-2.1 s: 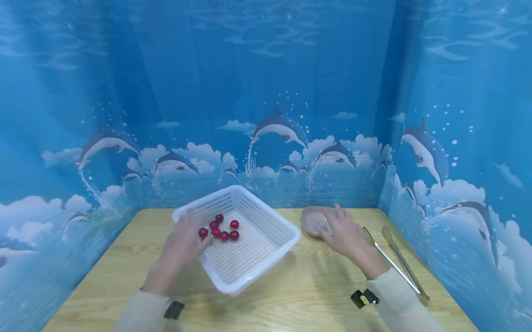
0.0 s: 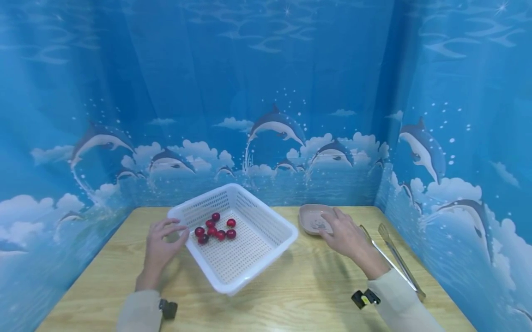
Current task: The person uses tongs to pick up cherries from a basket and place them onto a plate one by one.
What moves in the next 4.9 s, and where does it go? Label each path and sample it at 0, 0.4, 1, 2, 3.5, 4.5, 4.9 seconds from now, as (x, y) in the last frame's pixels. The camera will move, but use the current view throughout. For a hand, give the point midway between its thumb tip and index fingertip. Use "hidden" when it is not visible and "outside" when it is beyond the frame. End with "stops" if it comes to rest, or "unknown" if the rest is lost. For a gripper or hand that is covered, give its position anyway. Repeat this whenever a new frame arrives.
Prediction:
metal tongs: (396, 263) (396, 263) (396, 263) (385, 256) (369, 235) (330, 218) (316, 211)
right hand: (321, 223) (322, 223) (329, 222) (376, 239) (367, 232) (326, 214) (311, 211)

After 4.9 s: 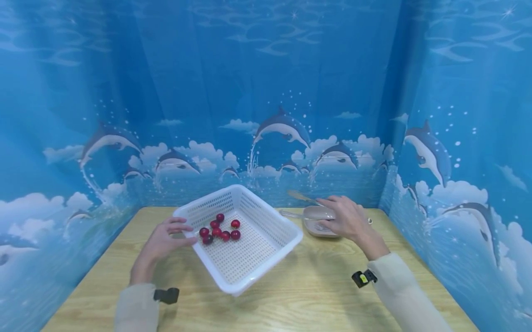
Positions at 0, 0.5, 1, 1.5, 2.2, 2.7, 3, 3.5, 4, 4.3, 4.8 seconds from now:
metal tongs: (322, 211) (308, 209) (295, 210) (286, 212) (276, 213) (267, 214) (263, 216) (260, 218) stops
right hand: (316, 213) (304, 212) (289, 212) (280, 212) (269, 214) (261, 217) (257, 220) (255, 222) stops

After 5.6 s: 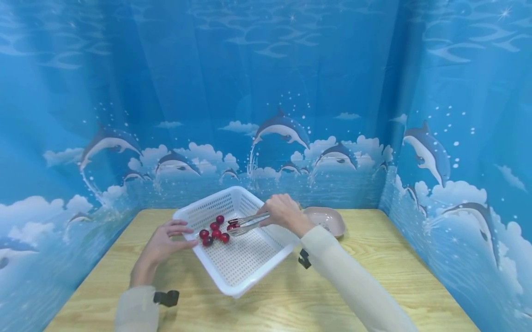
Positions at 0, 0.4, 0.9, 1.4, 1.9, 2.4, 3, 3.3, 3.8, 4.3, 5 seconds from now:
metal tongs: (263, 218) (266, 217) (277, 215) (285, 213) (293, 213) (304, 211) (316, 210) (321, 210) (327, 211) (331, 211) (341, 215)
dark red cherry: (233, 227) (233, 225) (242, 222) (249, 218) (257, 217) (267, 213) (278, 209) (284, 208) (289, 207) (293, 208) (307, 210)
right hand: (256, 220) (259, 220) (270, 218) (279, 215) (288, 215) (300, 213) (311, 212) (316, 211) (321, 211) (324, 212) (337, 214)

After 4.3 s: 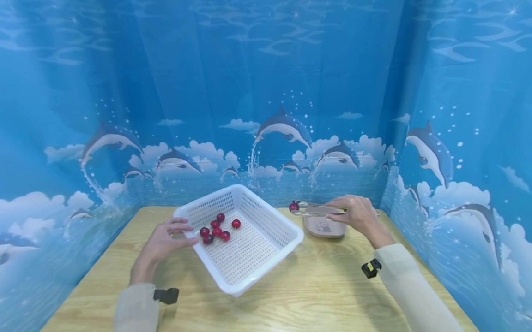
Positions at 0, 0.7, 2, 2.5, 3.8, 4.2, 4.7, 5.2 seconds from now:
metal tongs: (332, 211) (343, 215) (346, 218) (347, 219) (334, 210) (328, 207) (314, 205) (304, 204)
dark red cherry: (294, 207) (308, 209) (315, 216) (317, 217) (318, 222) stops
right hand: (325, 212) (338, 214) (340, 219) (341, 220) (324, 211) (320, 209) (307, 207) (297, 207)

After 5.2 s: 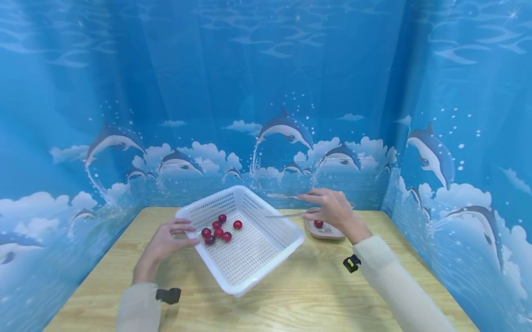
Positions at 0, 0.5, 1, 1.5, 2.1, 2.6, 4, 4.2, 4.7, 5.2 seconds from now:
metal tongs: (306, 205) (297, 205) (285, 206) (273, 205) (263, 205) (252, 210) (241, 219) stops
right hand: (298, 208) (288, 208) (277, 208) (268, 207) (255, 208) (247, 213) (238, 223) stops

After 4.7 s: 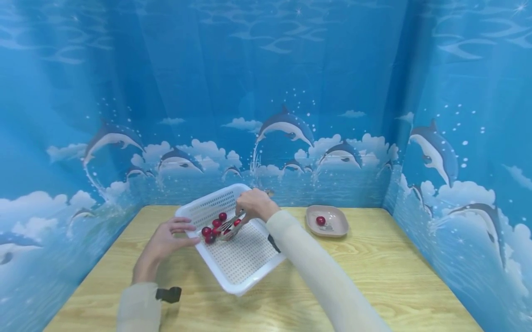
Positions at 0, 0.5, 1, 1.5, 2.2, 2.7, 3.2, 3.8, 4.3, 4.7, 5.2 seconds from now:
metal tongs: (241, 218) (240, 218) (245, 216) (248, 216) (256, 210) (263, 211) (259, 211) (262, 206) (272, 204) (277, 205) (283, 205)
dark red cherry: (226, 232) (226, 231) (231, 228) (234, 228) (251, 229) (251, 226) (246, 225) (239, 218) (244, 215) (246, 216) (251, 214)
right hand: (238, 221) (238, 221) (243, 220) (244, 220) (254, 212) (262, 213) (257, 213) (258, 210) (266, 207) (270, 209) (276, 208)

